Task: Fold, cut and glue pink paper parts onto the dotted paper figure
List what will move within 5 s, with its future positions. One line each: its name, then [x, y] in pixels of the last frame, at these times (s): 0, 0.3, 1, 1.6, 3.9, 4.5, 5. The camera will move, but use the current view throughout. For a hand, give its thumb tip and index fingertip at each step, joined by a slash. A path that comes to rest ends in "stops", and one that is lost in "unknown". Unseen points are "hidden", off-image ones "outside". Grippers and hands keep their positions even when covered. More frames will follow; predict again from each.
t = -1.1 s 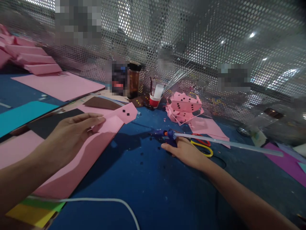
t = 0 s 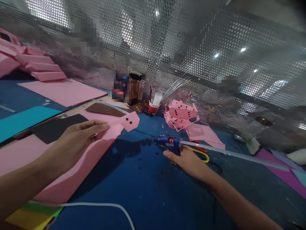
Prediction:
pink notched paper piece with black dots: [120, 125] [120, 125] [123, 128] [125, 133] hidden [120, 124] [124, 132]
blue hot glue gun: [169, 142] [164, 141] [169, 149] [163, 152] [163, 140] [171, 140] [170, 155]
left hand: [108, 127]/[107, 129] [109, 126]/[107, 129] [114, 129]/[110, 134] [114, 131]/[112, 136] unknown
right hand: [164, 151]/[165, 154] [161, 149]/[162, 144] [163, 157]/[165, 158] [160, 160]/[162, 161] [160, 148]/[163, 145] [165, 148]/[167, 152] [166, 164]/[169, 167]

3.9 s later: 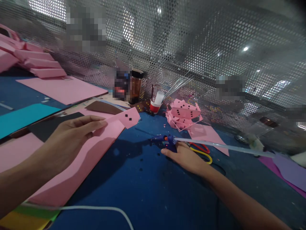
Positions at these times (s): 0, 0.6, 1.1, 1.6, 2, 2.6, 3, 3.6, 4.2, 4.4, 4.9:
pink notched paper piece with black dots: hidden [121, 123] [125, 131] [126, 134] [127, 134] stops
blue hot glue gun: [164, 141] [173, 140] [173, 157] [166, 163] [165, 163] [165, 164] [166, 166] [165, 169] [165, 167] [165, 168] [172, 162]
right hand: [162, 148]/[164, 146] [167, 149]/[170, 153] [168, 166]/[172, 169] [172, 165]/[168, 165] [175, 167]/[167, 165] [174, 166]/[166, 163] [177, 161]/[169, 162] [176, 159]/[169, 162] [175, 158]/[169, 161] [176, 157]/[169, 161] [179, 162]/[171, 159]

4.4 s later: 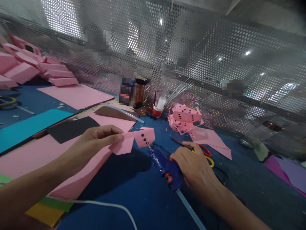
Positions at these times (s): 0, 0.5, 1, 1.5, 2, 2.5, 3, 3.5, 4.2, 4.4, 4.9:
pink notched paper piece with black dots: [132, 139] [133, 138] [146, 151] [179, 178] [180, 185] [186, 185] [183, 173] [182, 171] [185, 175] stops
blue hot glue gun: [166, 168] [173, 163] [207, 181] [236, 177] [232, 176] [242, 179] [245, 185] [205, 215] [190, 201] stops
tiny black paper diamond: [147, 143] [147, 142] [163, 156] [200, 190] [202, 200] [207, 197] [201, 180] [202, 178] [205, 187] stops
left hand: [123, 136]/[123, 139] [123, 136]/[121, 142] [138, 147]/[134, 152] [174, 176]/[167, 176] [174, 184]/[169, 182] [168, 182]/[162, 182] [166, 176]/[161, 176] [166, 174]/[161, 177] [167, 178]/[163, 180] stops
right hand: [177, 158]/[171, 162] [180, 163]/[172, 160] [199, 184]/[198, 176] [222, 179]/[210, 178] [211, 184]/[207, 180] [217, 183]/[214, 180] [220, 187]/[214, 181] [197, 223]/outside [191, 206]/[189, 204] [190, 207]/[189, 204] [192, 206]/[193, 207]

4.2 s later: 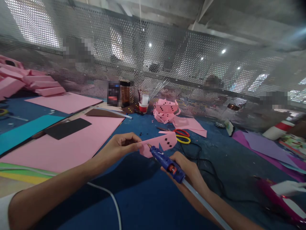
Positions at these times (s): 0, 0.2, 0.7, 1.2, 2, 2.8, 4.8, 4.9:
pink notched paper piece with black dots: [158, 142] [158, 142] [158, 142] [157, 142] [155, 139] [118, 117] [120, 121] [122, 121]
blue hot glue gun: [167, 164] [167, 164] [167, 165] [167, 164] [174, 159] [163, 133] stops
tiny black paper diamond: [171, 146] [171, 146] [170, 146] [170, 145] [168, 141] [130, 114] [132, 118] [134, 118]
left hand: [144, 144]/[143, 148] [144, 145]/[143, 149] [145, 144]/[144, 148] [144, 144]/[143, 148] [142, 142]/[141, 145] [106, 120]/[106, 121] [108, 125]/[107, 127] [110, 126]/[110, 129]
right hand: [168, 168]/[167, 166] [168, 168]/[167, 166] [169, 168]/[169, 167] [169, 168]/[170, 168] [165, 166]/[171, 169] [157, 140]/[160, 143] stops

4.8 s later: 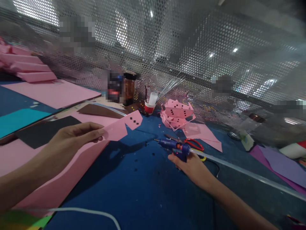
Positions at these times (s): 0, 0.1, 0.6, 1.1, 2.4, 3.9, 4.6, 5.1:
pink notched paper piece with black dots: [122, 126] [125, 127] [137, 141] [138, 145] [139, 147] [138, 147] stops
blue hot glue gun: [175, 148] [177, 150] [158, 178] [152, 181] [152, 183] [152, 180] stops
tiny black paper diamond: [137, 123] [140, 124] [152, 140] [155, 146] [155, 148] [154, 148] [154, 146] [154, 145]
tiny black paper diamond: hidden hidden [129, 150] [128, 151] [128, 151] [127, 149] [124, 151] [123, 150]
left hand: [106, 132]/[105, 133] [109, 135]/[108, 136] [118, 149]/[119, 152] [120, 153]/[120, 156] [120, 154]/[120, 158] [121, 153]/[121, 157] [119, 152]/[121, 155] [119, 152]/[120, 154]
right hand: [170, 154]/[170, 157] [169, 157]/[171, 159] [153, 180]/[155, 178] [158, 181]/[154, 181] [159, 181]/[153, 180] [163, 180]/[157, 180] [165, 181]/[158, 181] [163, 179]/[159, 181]

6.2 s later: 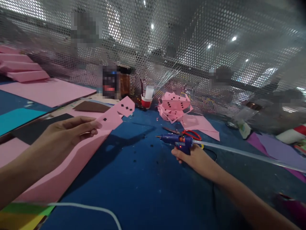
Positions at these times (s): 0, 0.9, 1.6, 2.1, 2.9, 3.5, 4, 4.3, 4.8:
pink notched paper piece with black dots: [116, 114] [113, 111] [115, 113] [116, 114] [116, 114] [122, 121] [131, 133] [132, 134] [133, 137]
blue hot glue gun: [178, 141] [160, 140] [172, 148] [170, 148] [170, 148] [173, 151] [154, 167] [151, 171] [151, 173]
tiny black paper diamond: [131, 110] [128, 107] [130, 110] [131, 110] [131, 111] [137, 118] [147, 131] [148, 133] [148, 136]
tiny black paper diamond: [105, 119] [103, 117] [105, 119] [105, 119] [105, 120] [111, 126] [118, 138] [119, 141] [120, 143]
tiny black paper diamond: hidden hidden [152, 144] [152, 144] [152, 144] [145, 138] [126, 144] [126, 145] [126, 146]
left hand: [99, 123]/[99, 123] [96, 118]/[92, 120] [97, 124]/[95, 122] [95, 123]/[94, 122] [96, 125]/[95, 123] [107, 130]/[107, 133] [114, 140]/[115, 143] [114, 142]/[116, 145] [115, 144]/[116, 147]
right hand: [172, 150]/[177, 156] [156, 147]/[156, 146] [168, 153]/[170, 155] [167, 155]/[168, 154] [167, 154]/[168, 154] [165, 157]/[171, 161] [155, 169]/[153, 165] [157, 167]/[153, 166] [159, 164]/[153, 164]

